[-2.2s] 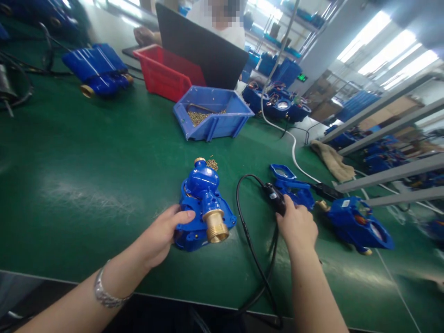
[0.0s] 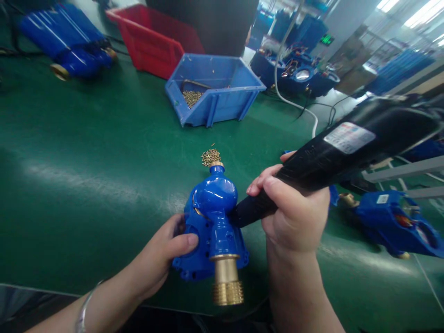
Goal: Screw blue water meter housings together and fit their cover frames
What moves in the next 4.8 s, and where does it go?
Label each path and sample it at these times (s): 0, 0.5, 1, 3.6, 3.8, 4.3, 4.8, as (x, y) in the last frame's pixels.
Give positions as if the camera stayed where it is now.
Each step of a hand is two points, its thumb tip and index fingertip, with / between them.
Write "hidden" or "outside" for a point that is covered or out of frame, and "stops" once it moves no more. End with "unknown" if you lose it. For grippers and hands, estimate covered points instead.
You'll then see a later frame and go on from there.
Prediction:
blue water meter with brass fittings: (213, 229) (215, 232) (215, 233) (240, 239) (235, 231) (233, 225) (240, 241)
black electric screwdriver: (333, 157) (402, 209) hidden hidden hidden hidden hidden
left hand: (201, 234)/(203, 216) (203, 237)/(207, 220) (201, 234)/(206, 221) (233, 238)/(228, 223) (232, 238)/(228, 225) (230, 236)/(227, 222) (207, 176)/(206, 181)

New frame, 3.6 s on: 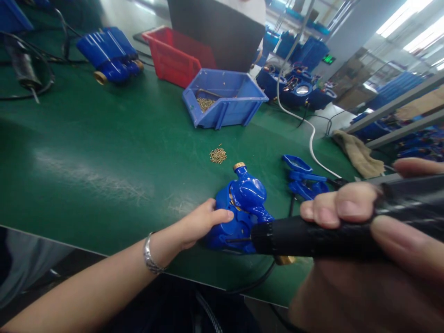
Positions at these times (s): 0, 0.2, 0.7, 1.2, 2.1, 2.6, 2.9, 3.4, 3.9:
blue water meter with brass fittings: (243, 213) (239, 207) (238, 203) (243, 215) stops
black electric screwdriver: (368, 227) (327, 210) (287, 201) (334, 204) (361, 210) (360, 206) (360, 204) (359, 201) (317, 156)
left hand: (237, 213)/(232, 207) (236, 213)/(232, 208) (235, 212)/(231, 206) (216, 168)/(214, 173) (219, 157)/(218, 158) (231, 202)/(232, 205) (231, 202)/(231, 209) (227, 197)/(223, 188) (239, 217)/(234, 200)
right hand: (367, 214)/(390, 160) (289, 207)/(314, 175) (274, 202)/(297, 177) (289, 208)/(307, 171) (325, 223)/(350, 168) unknown

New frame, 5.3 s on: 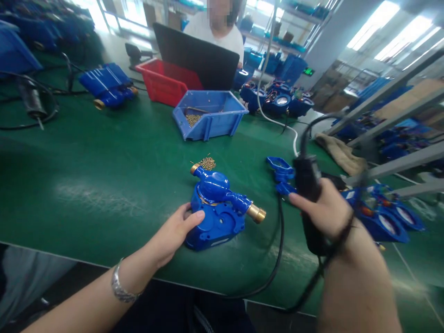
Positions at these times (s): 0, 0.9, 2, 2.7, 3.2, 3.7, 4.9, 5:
blue water meter with brass fittings: (218, 209) (212, 210) (224, 224) (231, 215) (228, 221) (232, 231) (207, 212) (208, 211)
black electric screwdriver: (312, 205) (290, 229) stops
left hand: (204, 209)/(197, 201) (251, 220)/(250, 209) (196, 223)/(204, 205) (222, 184)/(223, 179) (240, 180)/(246, 182) (238, 208)/(243, 180) (195, 215)/(201, 204) (197, 214)/(202, 206)
right hand: (285, 201)/(298, 194) (216, 238)/(219, 207) (241, 211)/(234, 202) (270, 192)/(240, 192) unknown

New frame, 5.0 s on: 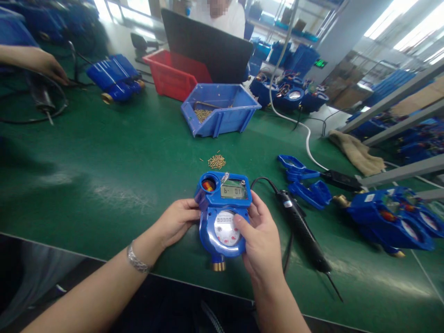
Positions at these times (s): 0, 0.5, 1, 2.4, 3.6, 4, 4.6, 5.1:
blue water meter with brass fittings: (223, 215) (226, 215) (221, 214) (224, 209) (220, 220) (219, 221) (217, 221) (220, 208)
left hand: (210, 216)/(215, 207) (207, 220)/(202, 215) (216, 253)/(227, 209) (224, 240)/(233, 199) (219, 245)/(229, 207) (227, 239)/(225, 205) (228, 233)/(219, 205) (226, 239)/(218, 208)

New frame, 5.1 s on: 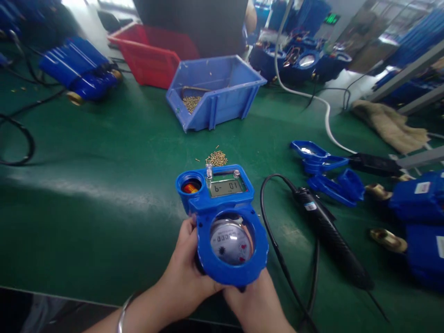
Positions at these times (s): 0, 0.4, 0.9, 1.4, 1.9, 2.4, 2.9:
blue water meter with brass fittings: (223, 225) (241, 214) (244, 217) (263, 223) (252, 236) (249, 248) (247, 265)
left hand: (235, 273)/(222, 225) (247, 265)/(237, 218) (235, 224)/(233, 214) (242, 225)/(238, 191) (229, 216)/(231, 197) (225, 237)/(229, 202) (234, 284)/(226, 216)
right hand: (220, 267)/(230, 221) (244, 215)/(262, 168) (264, 212)/(270, 182) (280, 233)/(279, 195) (267, 243)/(261, 207) (272, 238)/(253, 230) (270, 242)/(236, 222)

